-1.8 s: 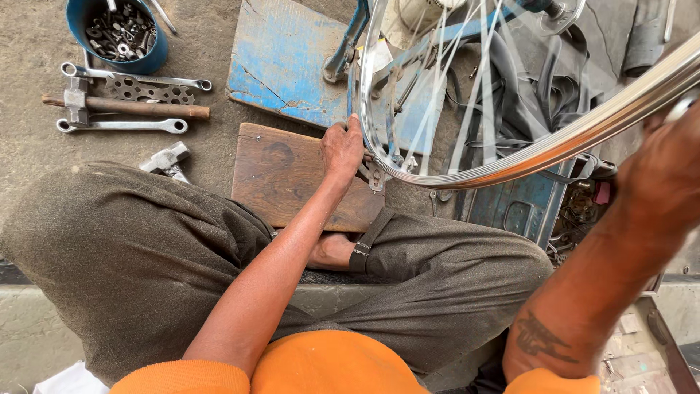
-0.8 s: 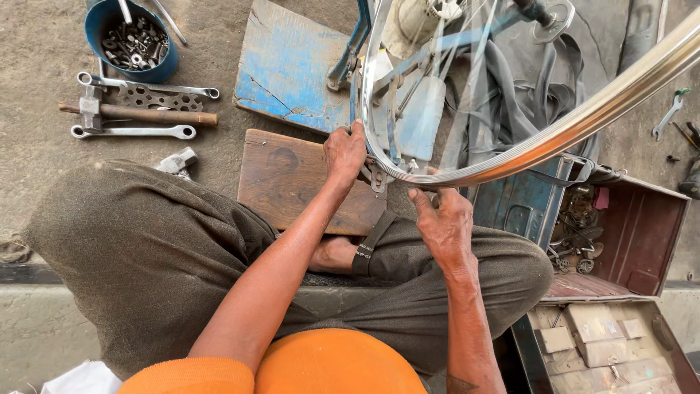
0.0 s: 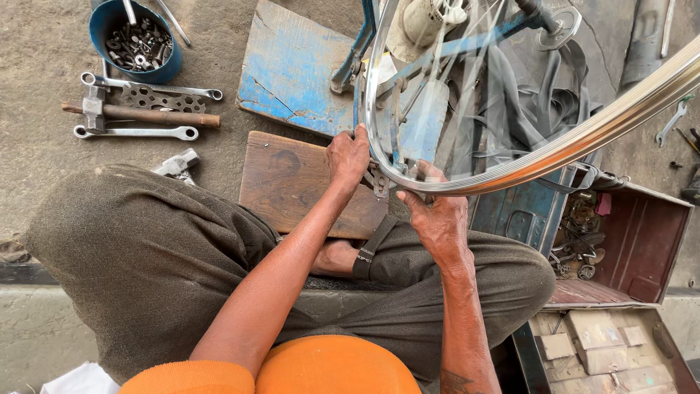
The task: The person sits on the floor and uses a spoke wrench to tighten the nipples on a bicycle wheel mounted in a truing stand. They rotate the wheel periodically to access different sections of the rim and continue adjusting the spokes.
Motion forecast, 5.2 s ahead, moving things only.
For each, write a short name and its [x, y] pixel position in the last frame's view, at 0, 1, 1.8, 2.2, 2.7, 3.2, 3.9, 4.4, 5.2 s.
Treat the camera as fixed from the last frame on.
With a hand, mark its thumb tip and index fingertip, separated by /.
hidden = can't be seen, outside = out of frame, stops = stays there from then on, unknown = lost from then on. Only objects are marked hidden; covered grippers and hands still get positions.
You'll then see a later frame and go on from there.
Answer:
silver spoked bicycle wheel: [503, 77] [504, 94] [514, 102] [515, 98] [501, 92] [500, 95] [494, 96] [495, 98] [505, 97]
small round metal spoke wrench: hidden hidden hidden hidden [438, 213] [433, 144] [408, 154] [407, 154] [415, 145]
left hand: [362, 125]/[360, 142] [361, 123]/[365, 145] [363, 122]/[366, 146] [370, 99]/[354, 100] [418, 100]/[398, 73] [430, 122]/[410, 92] [431, 122]/[407, 98] [417, 118]/[390, 124] [423, 134]/[410, 140]
right hand: [399, 194]/[419, 164] [406, 188]/[409, 174] [477, 191]/[475, 181] [437, 200]/[443, 187] [442, 212]/[448, 200] [443, 153]/[450, 136] [419, 157]/[422, 143] [408, 159]/[416, 149] [441, 147]/[436, 142]

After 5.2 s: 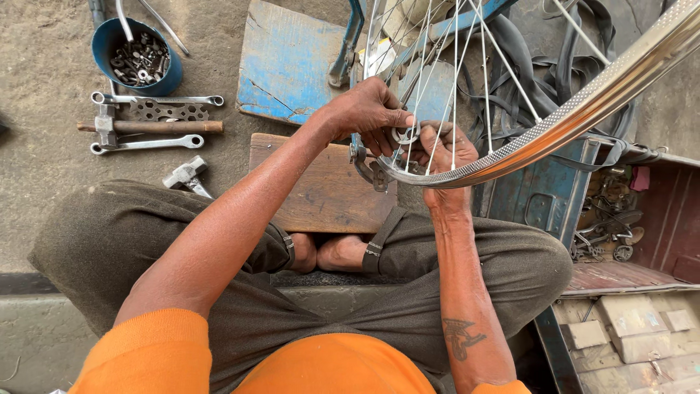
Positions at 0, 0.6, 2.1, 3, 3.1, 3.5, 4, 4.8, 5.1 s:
small round metal spoke wrench: [405, 132] [394, 139] [396, 146] [397, 161] [393, 159] [395, 148] [404, 133] [421, 136] [402, 141]
left hand: [412, 121]/[401, 129] [408, 131]/[405, 129] [400, 150]/[389, 137] [407, 150]/[415, 143] [403, 148]/[413, 141] [404, 139]/[404, 118] [412, 89]/[396, 71] [425, 119]/[405, 85] [441, 111]/[414, 111]
right hand: [429, 131]/[425, 127] [401, 151]/[407, 129] [409, 160]/[413, 146] [420, 152]/[409, 154] [415, 155]/[410, 152] [401, 158]/[401, 141] [396, 151]/[407, 121] [431, 136]/[432, 126] [408, 142]/[410, 128]

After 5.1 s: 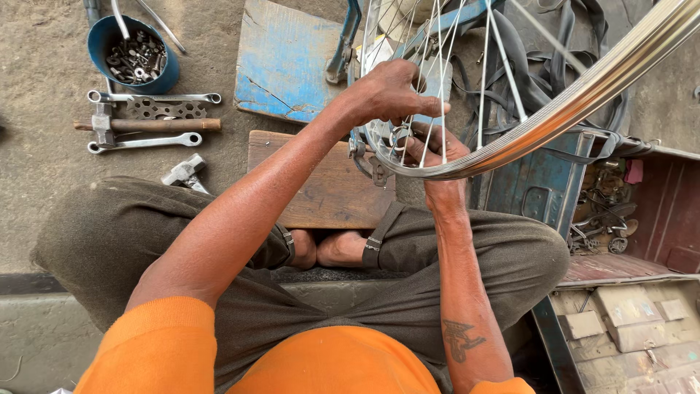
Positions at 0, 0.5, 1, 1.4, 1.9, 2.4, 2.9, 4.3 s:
silver spoked bicycle wheel: [490, 66] [488, 65] [490, 65] [487, 67] [486, 64] [488, 66] [484, 68] [477, 56]
small round metal spoke wrench: [401, 138] [398, 137] [393, 134] [394, 137] [405, 144] [423, 130] [441, 159] [437, 159]
left hand: [441, 108]/[414, 108] [444, 108]/[413, 108] [431, 115]/[412, 86] [438, 117]/[407, 106] [462, 108]/[420, 109] [446, 112]/[423, 108] [403, 95]/[394, 62] [426, 71]/[411, 47]
right hand: [408, 139]/[410, 125] [404, 138]/[406, 124] [394, 139]/[400, 123] [394, 146]/[400, 128] [417, 144]/[415, 120] [431, 122]/[430, 113] [449, 164]/[454, 148] [445, 158]/[450, 147]

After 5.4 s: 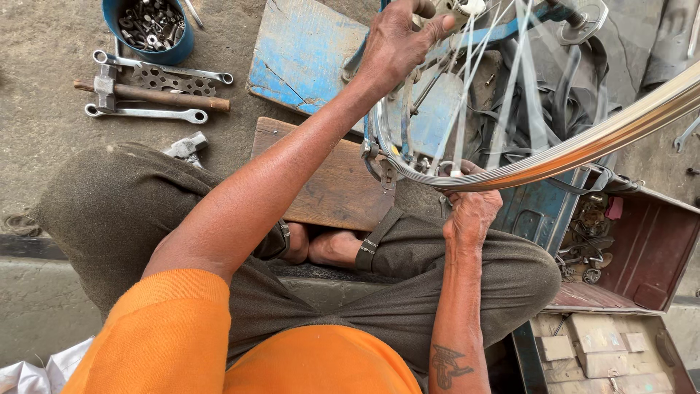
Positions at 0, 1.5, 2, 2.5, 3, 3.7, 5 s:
silver spoked bicycle wheel: [509, 71] [518, 74] [514, 74] [515, 78] [516, 80] [512, 82] [527, 88]
small round metal spoke wrench: [447, 172] [446, 169] [444, 169] [442, 171] [441, 169] [439, 168] [412, 141]
left hand: [450, 26]/[434, 17] [497, 20]/[465, 49] [521, 36]/outside [498, 55]/[479, 25] [441, 55]/[427, 73] [457, 91]/[440, 82] [474, 95]/[453, 86]
right hand: [456, 176]/[461, 163] [459, 171]/[461, 161] [454, 169]/[458, 160] [451, 168]/[455, 160] [450, 168]/[455, 160] [445, 163]/[453, 156] [421, 140]/[424, 131]

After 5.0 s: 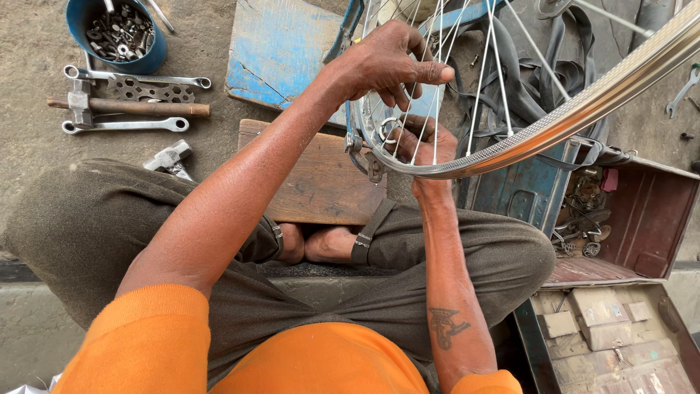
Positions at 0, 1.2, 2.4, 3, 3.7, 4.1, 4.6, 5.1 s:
silver spoked bicycle wheel: [498, 66] outside [554, 3] [537, 15] [519, 34] [507, 37] [503, 47] [498, 52]
small round metal spoke wrench: [390, 130] hidden [406, 153] [413, 163] [385, 135] [433, 135] [391, 141] [388, 145]
left hand: [445, 78]/[426, 71] [408, 130]/[408, 120] [405, 153]/[420, 136] [417, 164]/[421, 158] [397, 130]/[396, 120] [428, 85]/[415, 75] [414, 89]/[401, 68] [406, 73]/[390, 92]
right hand: [399, 129]/[402, 119] [388, 168]/[395, 147] [432, 154]/[414, 134] [425, 180]/[416, 156] [387, 146]/[396, 131] [438, 145]/[446, 126] [394, 143]/[396, 132] [391, 146]/[393, 135]

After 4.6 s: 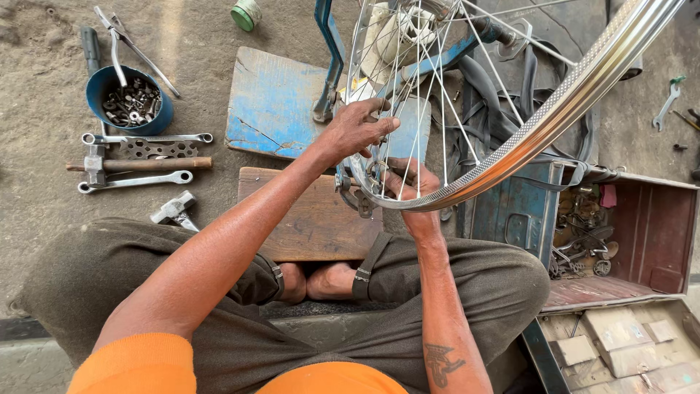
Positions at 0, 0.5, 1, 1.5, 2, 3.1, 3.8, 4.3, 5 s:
silver spoked bicycle wheel: [470, 77] [466, 81] [467, 84] [467, 79] [468, 84] [463, 87] [464, 89] stops
small round metal spoke wrench: [380, 171] [377, 174] [375, 161] [377, 179] [380, 179] [388, 164] [383, 176] [389, 187] [450, 213]
left hand: [395, 122]/[384, 104] [385, 109]/[376, 127] [376, 167]/[379, 159] [379, 166]/[381, 161] [393, 165]/[385, 168] [387, 183]/[388, 165] [414, 111]/[391, 102] [421, 103]/[391, 97] [331, 77]/[336, 99]
right hand: [382, 172]/[384, 162] [379, 175]/[381, 165] [381, 174]/[383, 165] [389, 173]/[384, 166] [392, 170]/[384, 168] [392, 179]/[399, 158] [381, 168]/[383, 159] [395, 170]/[392, 163] [449, 192]/[448, 178]

